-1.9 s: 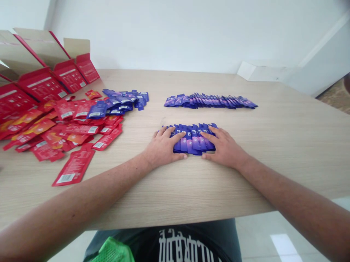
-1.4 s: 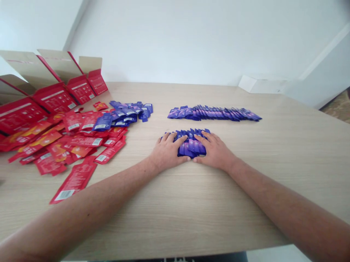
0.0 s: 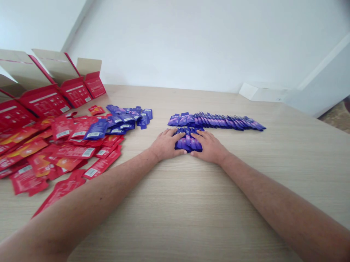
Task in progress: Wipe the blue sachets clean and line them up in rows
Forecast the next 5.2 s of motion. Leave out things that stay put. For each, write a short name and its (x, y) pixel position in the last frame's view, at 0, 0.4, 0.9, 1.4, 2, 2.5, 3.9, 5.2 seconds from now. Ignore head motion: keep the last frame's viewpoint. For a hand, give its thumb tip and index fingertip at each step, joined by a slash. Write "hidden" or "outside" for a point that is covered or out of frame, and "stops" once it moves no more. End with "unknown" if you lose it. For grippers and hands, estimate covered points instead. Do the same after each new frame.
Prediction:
short row of blue sachets: (189, 140) (207, 142) (247, 141) (263, 140) (265, 138) (265, 141) stops
loose bunch of blue sachets: (135, 117) (135, 117) (135, 117) (135, 117) (135, 117) (135, 117) (137, 119) (156, 145)
right hand: (191, 154)/(193, 134) (210, 156)/(210, 136) (249, 155)/(247, 135) (266, 151)/(262, 133) (266, 149)/(264, 132) (286, 154)/(288, 136) (176, 163)/(169, 155) (203, 168)/(196, 156)

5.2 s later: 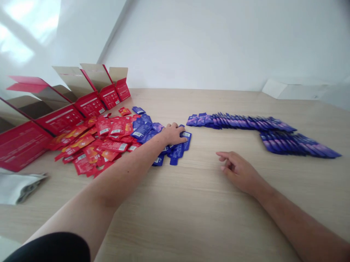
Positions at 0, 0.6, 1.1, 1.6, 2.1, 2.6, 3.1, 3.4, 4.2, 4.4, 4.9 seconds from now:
loose bunch of blue sachets: (174, 143) (211, 180) (221, 186) (219, 185) (210, 180) (208, 179) hidden hidden hidden hidden hidden
blue sachet: hidden hidden hidden hidden hidden hidden (171, 173) (162, 184) (152, 205) stops
blue sachet: hidden hidden hidden hidden hidden (189, 210) (189, 210) (189, 210) (193, 207) (198, 203) (200, 211)
blue sachet: hidden hidden hidden hidden (229, 179) (225, 181) (225, 176) (228, 205) (238, 256) stops
blue sachet: hidden (201, 149) (205, 148) (210, 147) stops
left hand: (187, 140)/(185, 130) (243, 192)/(240, 171) (239, 186)/(246, 168) (228, 219)/(234, 187) (207, 204)/(219, 186) (200, 206)/(209, 182) (166, 182)/(178, 171) (163, 183)/(167, 164) (205, 239)/(197, 206) (193, 221)/(192, 214) (184, 225)/(188, 219)
right hand: (223, 167)/(217, 154) (239, 155)/(236, 144) (265, 160)/(262, 147) (257, 237)/(250, 203) (239, 221)/(231, 192) (229, 202)/(220, 190) (233, 183)/(228, 180) (236, 192)/(229, 183) (228, 206)/(217, 182) (202, 177)/(201, 160) (189, 172)/(185, 156)

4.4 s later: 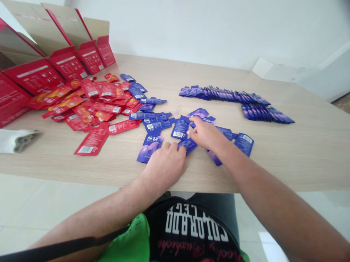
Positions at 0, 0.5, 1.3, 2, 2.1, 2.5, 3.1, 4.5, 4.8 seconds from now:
blue sachet: (149, 148) (149, 148) (146, 145) (161, 149) (164, 148) (162, 147) (163, 149) (174, 144) (168, 142)
blue sachet: (186, 147) (187, 150) (173, 152) (172, 153) (172, 151) (178, 151) (178, 151) (186, 143) (187, 142)
blue sachet: (180, 128) (180, 129) (197, 125) (180, 149) (181, 151) (186, 148) (185, 148) (195, 144) (199, 145)
blue sachet: (215, 156) (215, 156) (215, 156) (215, 156) (215, 156) (215, 156) (215, 156) (201, 146) (198, 149)
left hand: (181, 158)/(181, 156) (174, 159)/(177, 158) (169, 151)/(166, 151) (166, 169)/(169, 153) (170, 166)/(173, 151) (162, 164)/(173, 153) (175, 169)/(175, 154) (196, 164)/(198, 140) (200, 165)/(203, 147)
right hand: (190, 132)/(190, 120) (179, 131)/(176, 119) (199, 129)/(198, 113) (191, 169)/(187, 148) (188, 170)/(185, 149) (188, 167)/(184, 152) (183, 171)/(183, 150) (204, 163)/(198, 149) (224, 154)/(219, 142)

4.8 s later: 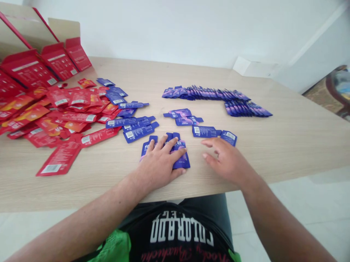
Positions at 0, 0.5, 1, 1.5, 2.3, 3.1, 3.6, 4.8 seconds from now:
blue sachet: (148, 148) (148, 148) (148, 148) (148, 148) (148, 148) (148, 148) (148, 148) (150, 156)
blue sachet: (166, 148) (166, 148) (166, 148) (166, 148) (166, 148) (166, 148) (166, 148) (160, 155)
blue sachet: (229, 139) (227, 146) (233, 188) (189, 154) stops
blue sachet: (206, 132) (206, 132) (206, 132) (206, 132) (202, 129) (203, 156) (204, 153) (197, 152)
left hand: (184, 170)/(186, 150) (183, 170)/(185, 151) (183, 170)/(185, 150) (184, 173)/(187, 143) (185, 174)/(189, 151) (188, 171)/(187, 151) (186, 170)/(187, 151) (147, 180)/(157, 151)
right hand: (206, 156)/(201, 144) (221, 165)/(222, 141) (234, 189)/(222, 179) (187, 142)/(186, 136) (213, 136)/(206, 128) (198, 142)/(198, 148) (203, 140)/(191, 135) (192, 172)/(192, 144)

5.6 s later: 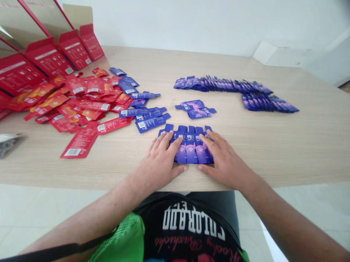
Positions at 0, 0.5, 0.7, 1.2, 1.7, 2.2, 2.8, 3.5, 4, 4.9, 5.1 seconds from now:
blue sachet: (165, 140) (173, 139) stops
blue sachet: (173, 143) (181, 142) (181, 141) (182, 141) (188, 141) stops
blue sachet: (182, 146) (188, 142) (188, 142) (189, 141) (197, 142) stops
blue sachet: (191, 146) (196, 142) (196, 142) (197, 142) (207, 142) stops
blue sachet: (202, 146) (205, 142) (205, 142) (207, 142) (216, 142) stops
blue sachet: (209, 144) (210, 141) (211, 141) (215, 142) (221, 143) stops
blue sachet: (200, 113) (200, 113) (200, 113) (200, 113) (200, 113) (200, 113) (202, 108) (239, 132) (228, 139) (233, 142) (233, 142)
left hand: (184, 167)/(182, 139) (191, 160)/(191, 139) (193, 162)/(192, 138) (191, 161)/(191, 138) stops
right hand: (200, 166)/(202, 137) (200, 161)/(202, 135) (200, 162)/(204, 134) (206, 165)/(213, 134) (230, 151)/(235, 124) (208, 116)/(211, 103) (212, 113)/(217, 114) (239, 117)/(242, 119) (223, 127)/(221, 127) (232, 118)/(229, 112) (211, 103)/(207, 97)

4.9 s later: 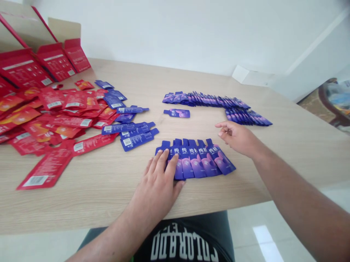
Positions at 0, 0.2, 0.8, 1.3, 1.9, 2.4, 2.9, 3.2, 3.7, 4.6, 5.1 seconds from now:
blue sachet: (162, 155) (162, 155) (162, 155) (162, 155) (162, 155) (162, 155) (163, 154) (167, 151) (181, 123) hidden hidden
blue sachet: (177, 158) (177, 158) (177, 158) (177, 158) (177, 158) (177, 158) (177, 158) (180, 155) (190, 125) hidden hidden
blue sachet: (186, 159) (186, 159) (186, 159) (186, 159) (186, 159) (186, 159) (186, 159) (189, 156) (197, 126) hidden hidden
blue sachet: (196, 159) (196, 159) (196, 159) (196, 159) (196, 159) (196, 159) (196, 159) (198, 157) (201, 127) hidden hidden
blue sachet: (205, 159) (205, 159) (205, 159) (205, 159) (205, 159) (205, 159) (206, 159) (205, 157) (206, 128) hidden hidden
blue sachet: (209, 159) (209, 159) (209, 159) (209, 159) (209, 159) (209, 159) (209, 159) (209, 157) (209, 128) hidden hidden
blue sachet: (221, 158) (221, 158) (221, 158) (221, 158) (221, 158) (221, 158) (220, 158) (216, 157) (213, 127) hidden hidden
blue sachet: (178, 113) (178, 113) (178, 115) (219, 124) (227, 154) (228, 156) (226, 157) (219, 154) (216, 126) hidden hidden
left hand: (179, 180)/(178, 156) (178, 181)/(178, 156) (179, 182)/(177, 157) (179, 179)/(178, 157) (180, 179)/(179, 157) (180, 179)/(178, 157) (180, 180)/(179, 156) (185, 174)/(186, 153) (199, 137)/(195, 124) (206, 120)/(202, 110) (209, 122)/(204, 110)
right hand: (218, 134)/(215, 127) (198, 119)/(195, 113) (180, 118)/(182, 114) (219, 119)/(220, 124) (230, 150)/(228, 146) (234, 160)/(226, 147) (223, 180)/(222, 152) (211, 175)/(210, 151) (209, 139)/(209, 125) (214, 122)/(215, 110) (213, 124)/(210, 109)

